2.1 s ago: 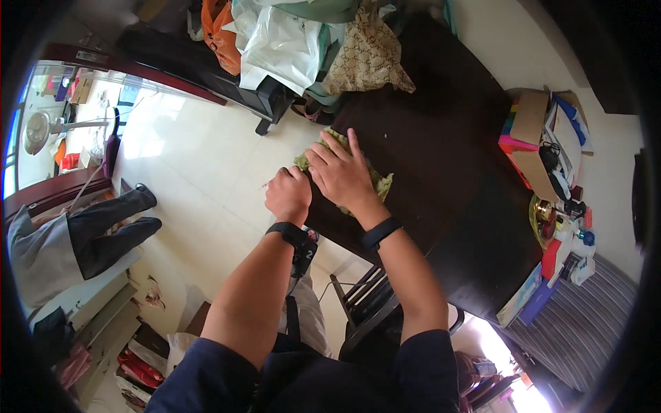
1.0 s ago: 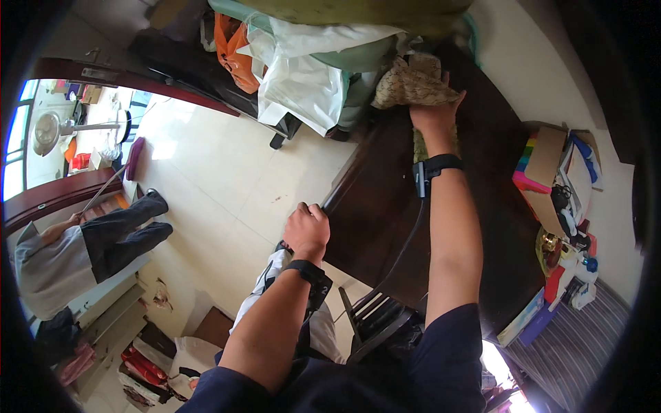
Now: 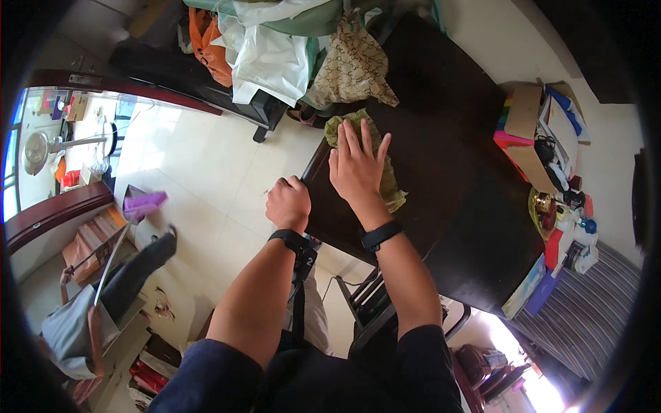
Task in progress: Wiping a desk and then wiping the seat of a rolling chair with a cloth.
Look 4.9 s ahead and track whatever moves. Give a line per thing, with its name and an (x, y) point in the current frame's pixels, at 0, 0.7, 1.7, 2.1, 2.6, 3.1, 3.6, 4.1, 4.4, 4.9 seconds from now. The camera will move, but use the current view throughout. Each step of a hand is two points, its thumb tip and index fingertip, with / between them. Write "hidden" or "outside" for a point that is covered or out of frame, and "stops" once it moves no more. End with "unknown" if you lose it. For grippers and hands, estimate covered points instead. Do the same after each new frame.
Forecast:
green cleaning cloth: (364, 159) (363, 156) (363, 154) (359, 158) (406, 245) (411, 251) stops
left hand: (289, 181)/(289, 190) (288, 181)/(288, 191) (290, 182)/(290, 191) (289, 180)/(288, 189) (289, 179)/(287, 188) (279, 165)/(282, 164) (292, 293)/(306, 280) unknown
right hand: (336, 151)/(344, 127) (336, 131)/(350, 111) (348, 119)/(360, 108) (327, 156)/(338, 132) (384, 263)/(385, 246) (377, 324)/(385, 315) (408, 365)/(412, 360) (395, 336)/(396, 331) (384, 333)/(386, 327) (373, 335)/(372, 329)

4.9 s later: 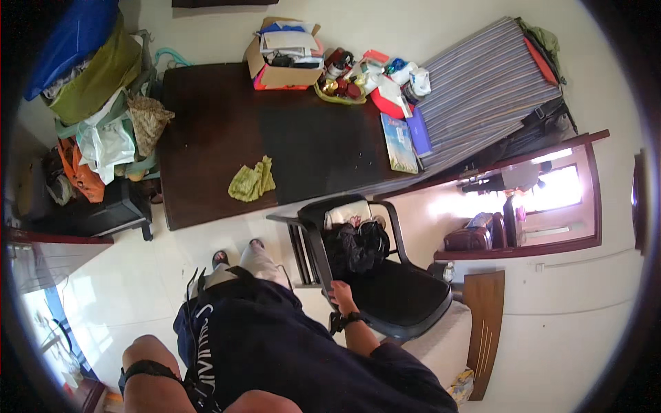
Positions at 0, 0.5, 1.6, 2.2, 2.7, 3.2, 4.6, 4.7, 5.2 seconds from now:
green cleaning cloth: (252, 181) (252, 181) (252, 181) (252, 181) (252, 181) (252, 181) (223, 195) (220, 197) (229, 199)
right hand: (333, 282)/(330, 281) (328, 284)/(326, 283) (321, 287)/(320, 287) stops

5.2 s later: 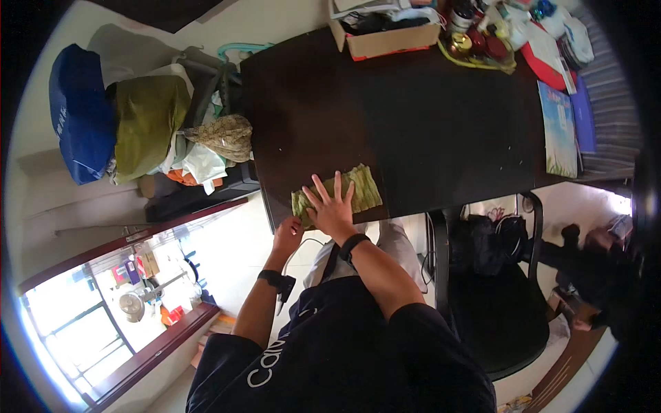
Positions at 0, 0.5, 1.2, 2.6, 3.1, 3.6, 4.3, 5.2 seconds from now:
green cleaning cloth: (337, 196) (448, 163) (527, 129) (458, 169) (495, 98) (514, 155) (511, 186) (480, 200)
left hand: (298, 225)/(297, 222) (328, 199)/(332, 190) (390, 156)/(386, 130) (384, 154)/(382, 128) (393, 159)/(386, 134) (388, 154)/(385, 130) (384, 155)/(381, 130) (381, 152)/(381, 126)
right hand: (309, 210)/(305, 187) (445, 169)/(458, 150) (517, 125)/(530, 121) (444, 177)/(453, 157) (479, 95)/(491, 84) (503, 159)/(510, 147) (497, 183)/(514, 180) (482, 193)/(484, 200)

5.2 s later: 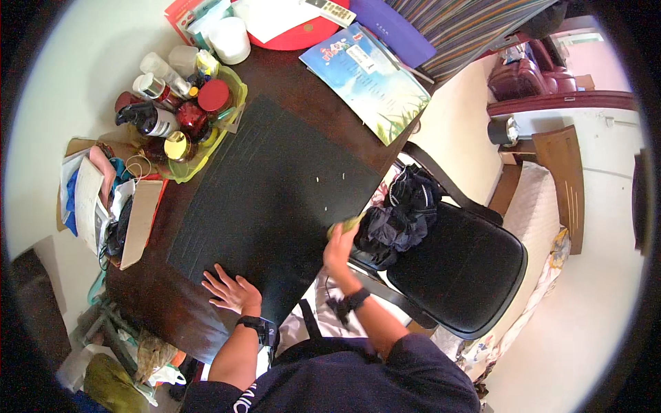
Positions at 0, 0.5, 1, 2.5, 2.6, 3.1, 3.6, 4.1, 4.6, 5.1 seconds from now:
green cleaning cloth: (344, 227) (411, 122) (367, 194) (360, 203) (349, 220) (293, 280) (389, 328) (439, 346) (463, 343) (477, 329)
right hand: (339, 223)/(350, 217) (406, 119)/(408, 120) (362, 193)/(371, 187) (358, 201)/(348, 196) (342, 218)/(329, 213) (287, 285)/(290, 280) (388, 329)/(386, 322) (437, 353)/(446, 339) (484, 341)/(482, 330) (487, 335)/(491, 325)

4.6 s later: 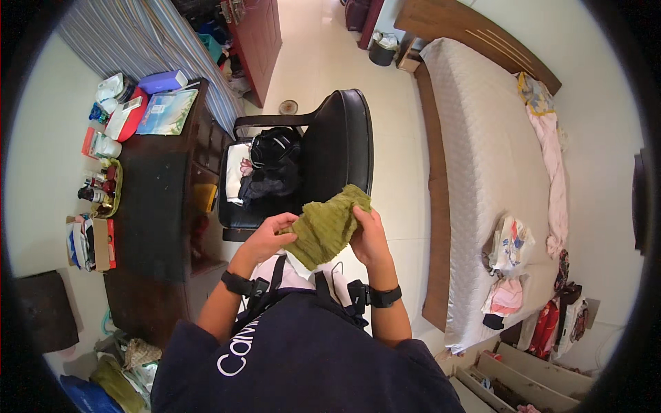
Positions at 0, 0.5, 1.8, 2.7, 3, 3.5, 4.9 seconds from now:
green cleaning cloth: (324, 227) (307, 196) (274, 193) (262, 191) (262, 192) (265, 197) (270, 191)
left hand: (297, 234)/(302, 222) (287, 200)/(296, 194) (263, 189)/(263, 183) (248, 189)/(258, 173) (249, 190)/(252, 178) (252, 194)/(256, 180) (254, 185)/(263, 175)
right hand: (353, 208)/(343, 198) (332, 194)/(333, 181) (300, 222)/(297, 211) (284, 215)/(277, 191) (284, 217)/(276, 197) (272, 213)/(274, 202) (282, 205)/(280, 180)

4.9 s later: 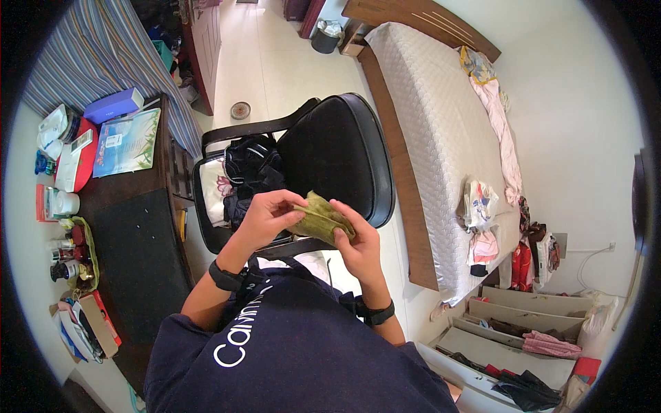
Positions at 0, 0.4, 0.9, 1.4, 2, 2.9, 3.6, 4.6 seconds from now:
green cleaning cloth: (321, 219) (318, 222) (321, 231) (327, 230) (322, 228) (292, 210) (299, 211) (336, 156)
left hand: (300, 217)/(305, 204) (302, 221)/(308, 205) (301, 244)/(308, 230) (308, 231)/(310, 224) (310, 216)/(307, 213) (284, 169)/(283, 158) (285, 199)/(293, 198) (346, 183)/(345, 164)
right hand: (338, 231)/(332, 207) (341, 232)/(334, 216) (347, 229)/(342, 223) (353, 228)/(346, 225) (342, 236)/(347, 235) (294, 243)/(286, 219) (312, 215)/(312, 199) (380, 159)/(392, 141)

